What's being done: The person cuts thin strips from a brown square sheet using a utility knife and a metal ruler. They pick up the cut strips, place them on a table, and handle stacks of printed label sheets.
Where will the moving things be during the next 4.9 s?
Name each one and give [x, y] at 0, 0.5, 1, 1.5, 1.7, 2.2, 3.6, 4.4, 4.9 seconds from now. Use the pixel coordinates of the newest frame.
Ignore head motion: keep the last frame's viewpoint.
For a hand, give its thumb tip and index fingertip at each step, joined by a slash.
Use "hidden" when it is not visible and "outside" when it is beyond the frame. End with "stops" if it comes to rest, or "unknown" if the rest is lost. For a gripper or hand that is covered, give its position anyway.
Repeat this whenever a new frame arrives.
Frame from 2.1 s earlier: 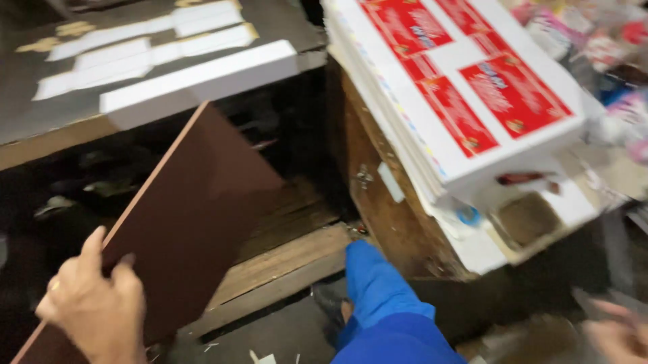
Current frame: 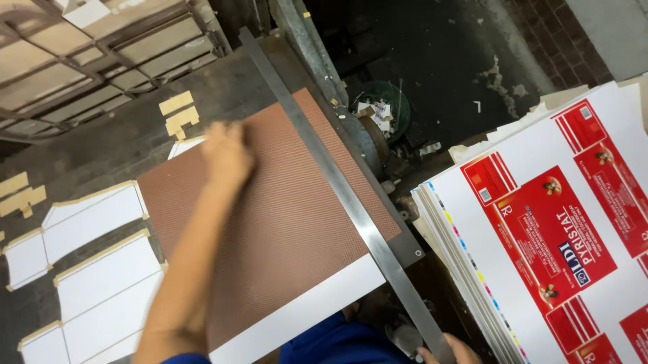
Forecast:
left hand: [244, 150]/[239, 127] [319, 146]/[307, 128] [318, 149]/[306, 129] [314, 147]/[302, 128] [314, 147]/[302, 127] [314, 147]/[302, 128] [317, 148]/[304, 128] [328, 145]/[313, 125] [327, 145]/[313, 125]

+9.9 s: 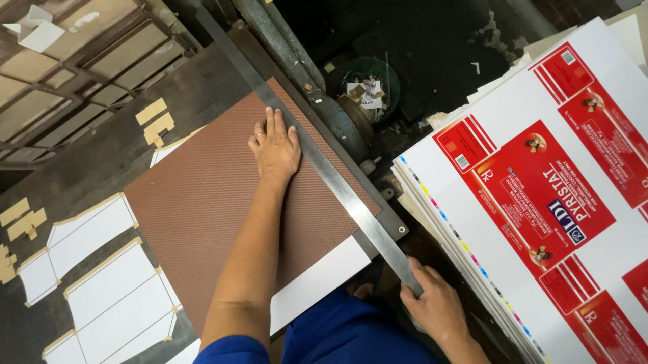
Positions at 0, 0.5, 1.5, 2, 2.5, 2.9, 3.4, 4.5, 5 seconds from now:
long metal ruler: [326, 169] [323, 171] hidden hidden [326, 153] stops
red utility knife: hidden hidden hidden hidden hidden [414, 206] [357, 154] [279, 80] [273, 78]
right hand: [404, 286]/[413, 257] [403, 284]/[411, 256] outside/[573, 349] outside [610, 261]/[600, 242] [428, 205]/[409, 204] [358, 149]/[349, 154] [284, 88]/[289, 85] [276, 97]/[284, 85]

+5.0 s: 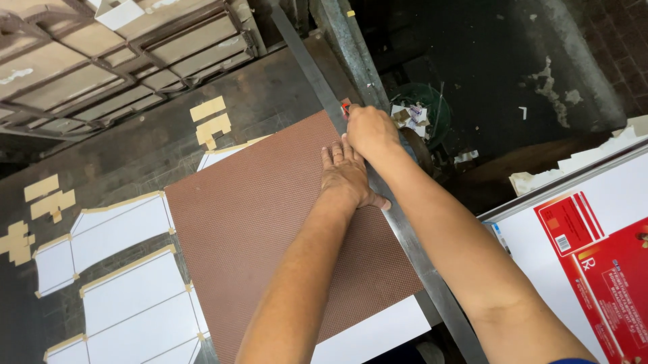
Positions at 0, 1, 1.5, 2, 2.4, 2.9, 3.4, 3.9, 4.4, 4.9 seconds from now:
red utility knife: [347, 109] [356, 125] [375, 152] [404, 198] [423, 230] [446, 266] [460, 289] [467, 301] [469, 305] [435, 215]
right hand: [347, 131]/[358, 118] [361, 135]/[367, 132] [381, 166]/[384, 155] [418, 212]/[417, 197] [437, 249]/[437, 230] [464, 290]/[461, 269] [483, 323]/[475, 289] [486, 334]/[480, 299] [483, 336]/[480, 304] [441, 231]/[441, 209]

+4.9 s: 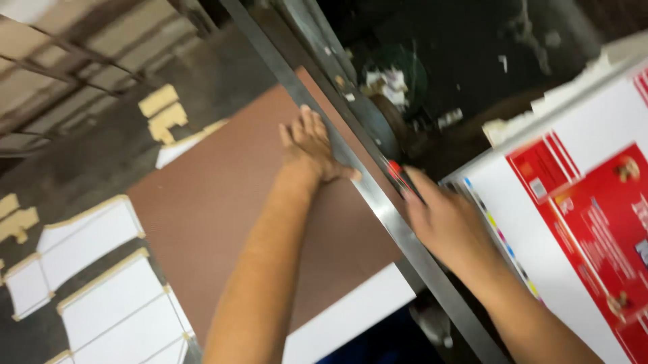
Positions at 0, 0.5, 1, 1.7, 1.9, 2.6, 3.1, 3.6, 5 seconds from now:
red utility knife: [400, 177] [310, 81] [304, 82] [305, 86] [313, 94] [360, 153] [404, 213] [434, 249] [446, 265]
right hand: [407, 192]/[405, 169] [314, 90]/[322, 87] [308, 90]/[317, 88] [309, 106]/[316, 93] [318, 109]/[329, 101] [376, 174]/[374, 152] [426, 234]/[419, 211] [457, 278]/[448, 247] [461, 292]/[461, 258]

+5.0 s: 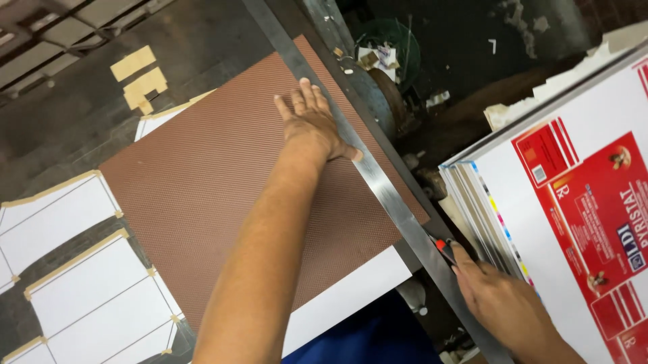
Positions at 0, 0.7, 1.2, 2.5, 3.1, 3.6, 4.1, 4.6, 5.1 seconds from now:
red utility knife: [444, 250] [311, 52] [306, 52] [341, 106] [403, 190] [431, 230] [464, 259] [331, 71] [304, 56]
right hand: [458, 276]/[459, 244] [317, 62]/[322, 57] [312, 62]/[319, 59] [351, 123]/[356, 113] [427, 213]/[420, 188] [460, 258]/[444, 225] [475, 281]/[472, 249] [336, 85]/[341, 78] [310, 69]/[317, 65]

